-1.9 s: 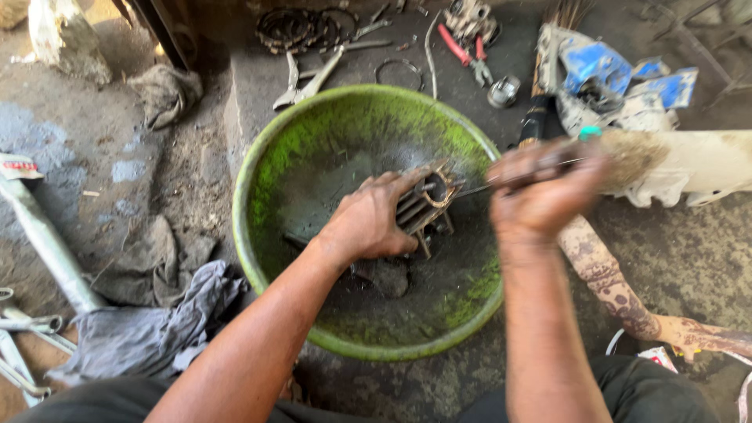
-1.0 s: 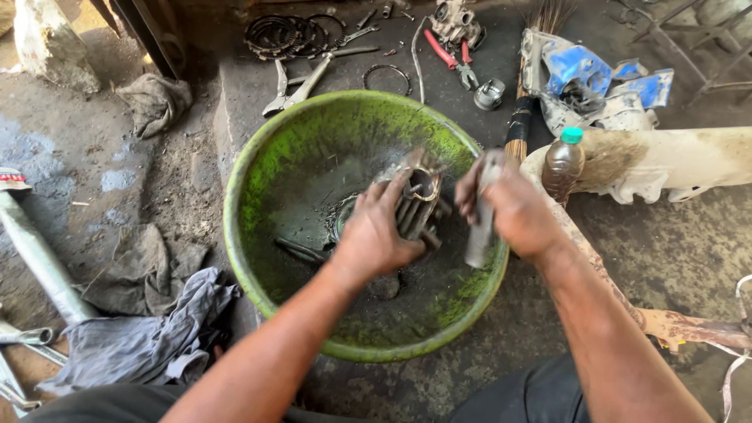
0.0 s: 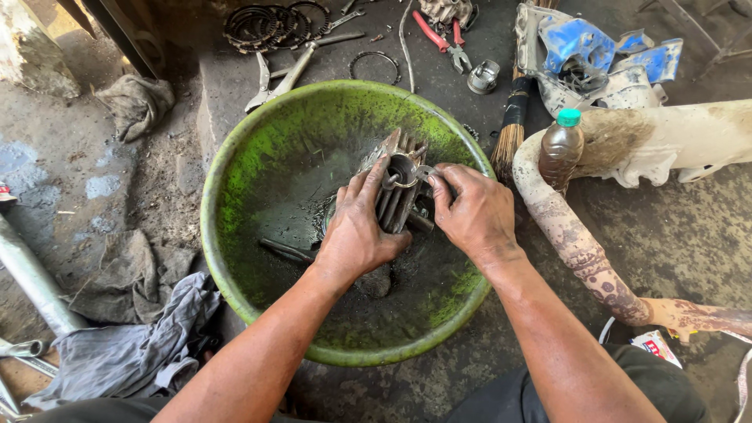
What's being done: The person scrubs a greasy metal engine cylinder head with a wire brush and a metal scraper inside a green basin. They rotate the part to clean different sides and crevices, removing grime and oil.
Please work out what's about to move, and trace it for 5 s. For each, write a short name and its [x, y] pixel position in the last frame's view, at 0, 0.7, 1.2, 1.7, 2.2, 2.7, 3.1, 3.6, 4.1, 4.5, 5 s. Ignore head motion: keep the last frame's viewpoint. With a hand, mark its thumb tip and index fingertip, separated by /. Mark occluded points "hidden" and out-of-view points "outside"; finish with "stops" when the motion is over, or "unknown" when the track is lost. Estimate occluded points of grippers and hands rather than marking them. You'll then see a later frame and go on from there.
flat metal scraper blade: [432, 177] [430, 182] [443, 201] [440, 206] [427, 189] [424, 191] stops
left hand: [403, 240]/[378, 156] [402, 244]/[378, 156] [408, 218]/[399, 157] [406, 214]/[390, 152] [405, 222]/[409, 170] [408, 220]/[415, 176] stops
right hand: [434, 180]/[437, 172] [431, 188]/[431, 189] [476, 203]/[480, 188] [455, 212]/[444, 219] [433, 192]/[436, 181] [431, 193]/[437, 184] [428, 199]/[435, 189] [428, 195]/[434, 186] [428, 196]/[433, 194] [428, 201]/[437, 196] [424, 201]/[431, 198]

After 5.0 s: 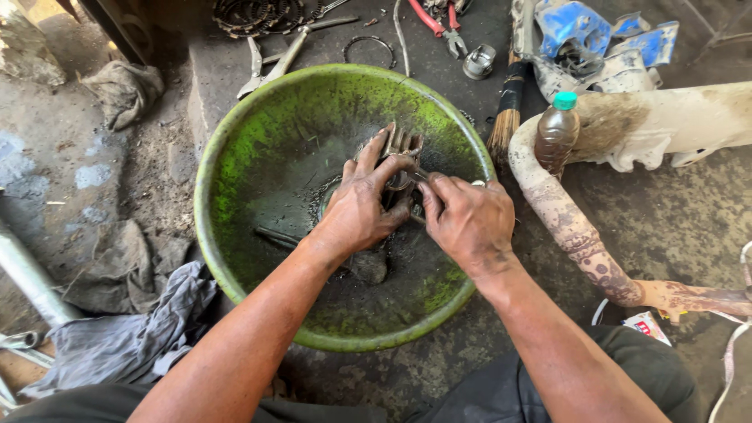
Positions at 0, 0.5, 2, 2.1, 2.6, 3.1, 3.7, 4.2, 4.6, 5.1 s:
greasy finned engine cylinder head: [395, 186] [397, 186] [397, 186] [398, 188] [394, 191] [391, 201] [400, 207] stops
flat metal scraper blade: [423, 179] [421, 178] [436, 174] [430, 174] [442, 194] [436, 173] [428, 170] stops
left hand: [408, 207]/[414, 162] [411, 209]/[417, 162] [407, 213]/[415, 147] [410, 217]/[410, 145] [390, 229]/[390, 136] [367, 241]/[396, 160] [395, 228]/[400, 178] [393, 232]/[398, 186] [395, 228]/[399, 178] [395, 230]/[401, 176]
right hand: [424, 185]/[431, 182] [425, 186]/[432, 182] [432, 181]/[439, 188] [429, 175]/[442, 179] [423, 195]/[435, 195] [441, 175]/[440, 166] [420, 185]/[424, 179] stops

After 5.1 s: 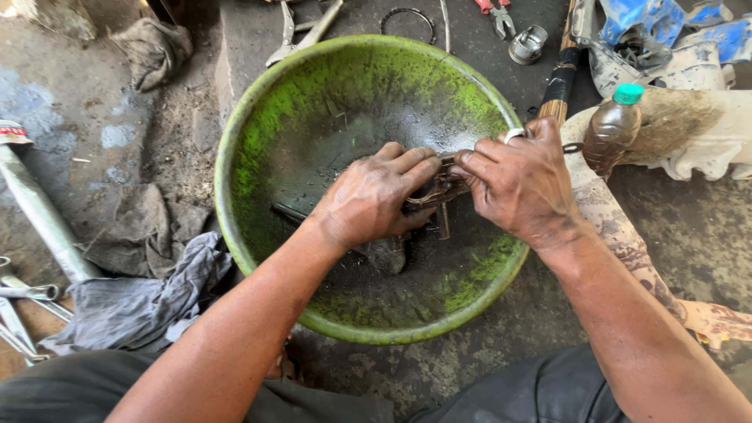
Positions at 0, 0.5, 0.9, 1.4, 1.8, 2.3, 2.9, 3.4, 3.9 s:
greasy finned engine cylinder head: [435, 193] [433, 193] [413, 195] [423, 176] stops
flat metal scraper blade: [461, 157] [461, 159] [445, 177] [453, 193] [463, 202] [461, 181] [463, 183] stops
left hand: [421, 219]/[433, 163] [426, 214]/[436, 176] [423, 213]/[410, 154] [443, 204]/[408, 134] [446, 187]/[412, 126] [445, 187]/[412, 127] [442, 180]/[419, 129] [440, 179]/[412, 130] [440, 183]/[407, 131]
right hand: [453, 171]/[458, 166] [461, 172]/[460, 175] [451, 183]/[462, 185] [461, 199]/[464, 177] [456, 214]/[466, 182] [462, 194]/[464, 189] [457, 193]/[463, 191] [457, 194]/[461, 188] [454, 192]/[461, 185]

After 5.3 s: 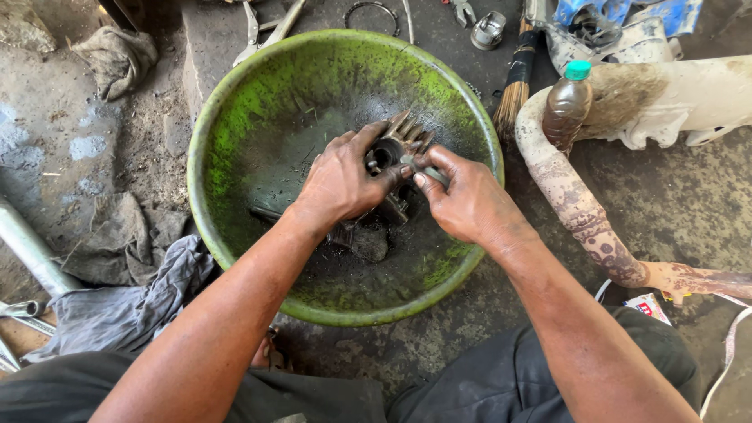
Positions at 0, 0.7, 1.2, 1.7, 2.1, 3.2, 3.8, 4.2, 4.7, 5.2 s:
greasy finned engine cylinder head: [388, 162] [385, 164] [386, 163] [387, 162] [387, 161] [389, 162] [393, 167] [387, 172] [397, 183] [399, 184]
flat metal scraper blade: [428, 172] [420, 169] [421, 176] [424, 179] [426, 182] [426, 178] [477, 147] [433, 144] [426, 135] [421, 138]
left hand: [403, 171]/[379, 120] [399, 170]/[377, 119] [401, 175]/[376, 118] [403, 175]/[375, 120] [402, 175]/[377, 119] [402, 181]/[377, 120] [414, 180]/[377, 123] [397, 173]/[396, 104] [387, 166]/[413, 120] [386, 164]/[409, 122]
right hand: [420, 177]/[421, 169] [412, 174]/[415, 162] [416, 181]/[418, 173] [418, 184]/[419, 178] [415, 183]/[418, 174] [418, 181]/[421, 169] [467, 161]/[469, 137] [430, 150]/[432, 133] [426, 142]/[429, 135] [420, 143]/[426, 142]

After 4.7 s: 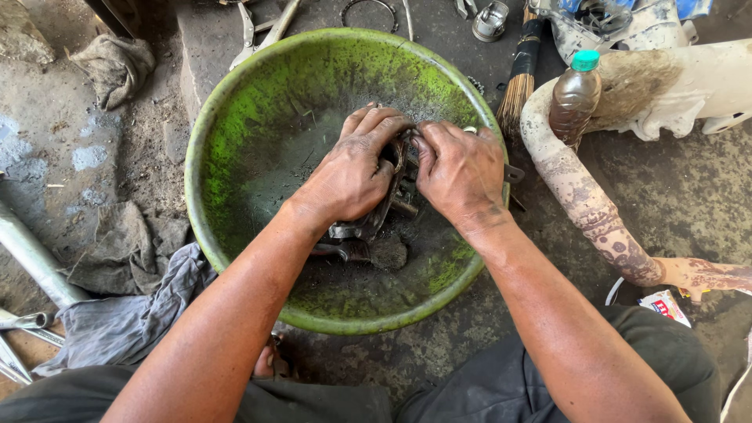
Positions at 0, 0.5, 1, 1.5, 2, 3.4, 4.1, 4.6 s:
greasy finned engine cylinder head: [392, 184] [394, 185] [391, 184] [385, 176] [373, 186] [365, 198] [371, 195] [387, 157]
flat metal scraper blade: [421, 134] [416, 137] [408, 145] [429, 125] [439, 126] [414, 149] [410, 147] [421, 165]
left hand: [382, 167]/[406, 119] [380, 164]/[403, 121] [381, 162]/[402, 119] [385, 159]/[370, 127] [375, 230]/[373, 138] [353, 230]/[388, 153] [350, 229]/[378, 154] [409, 178]/[367, 118]
right hand: [421, 141]/[423, 134] [415, 143]/[421, 141] [406, 148]/[413, 150] [444, 137]/[421, 117] [440, 141]/[419, 133] [415, 172]/[381, 179] [416, 153]/[390, 167] [440, 167]/[438, 158]

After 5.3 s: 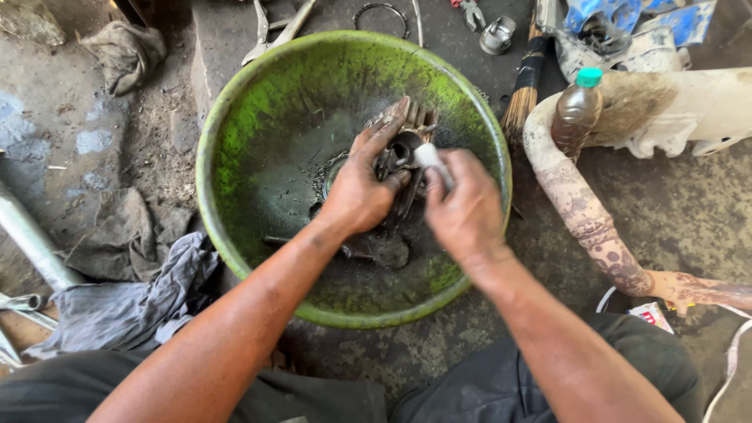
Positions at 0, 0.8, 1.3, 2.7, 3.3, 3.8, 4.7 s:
flat metal scraper blade: [431, 162] [411, 172] [441, 168] [431, 155] stops
left hand: [405, 178]/[399, 115] [397, 181]/[397, 124] [412, 176]/[397, 131] [410, 175]/[404, 128] [410, 174]/[436, 145] stops
right hand: [428, 173]/[434, 166] [411, 177]/[416, 179] [435, 175]/[437, 146] [431, 174]/[434, 147] [434, 174]/[440, 150] [434, 175]/[435, 159] [438, 174]/[438, 157]

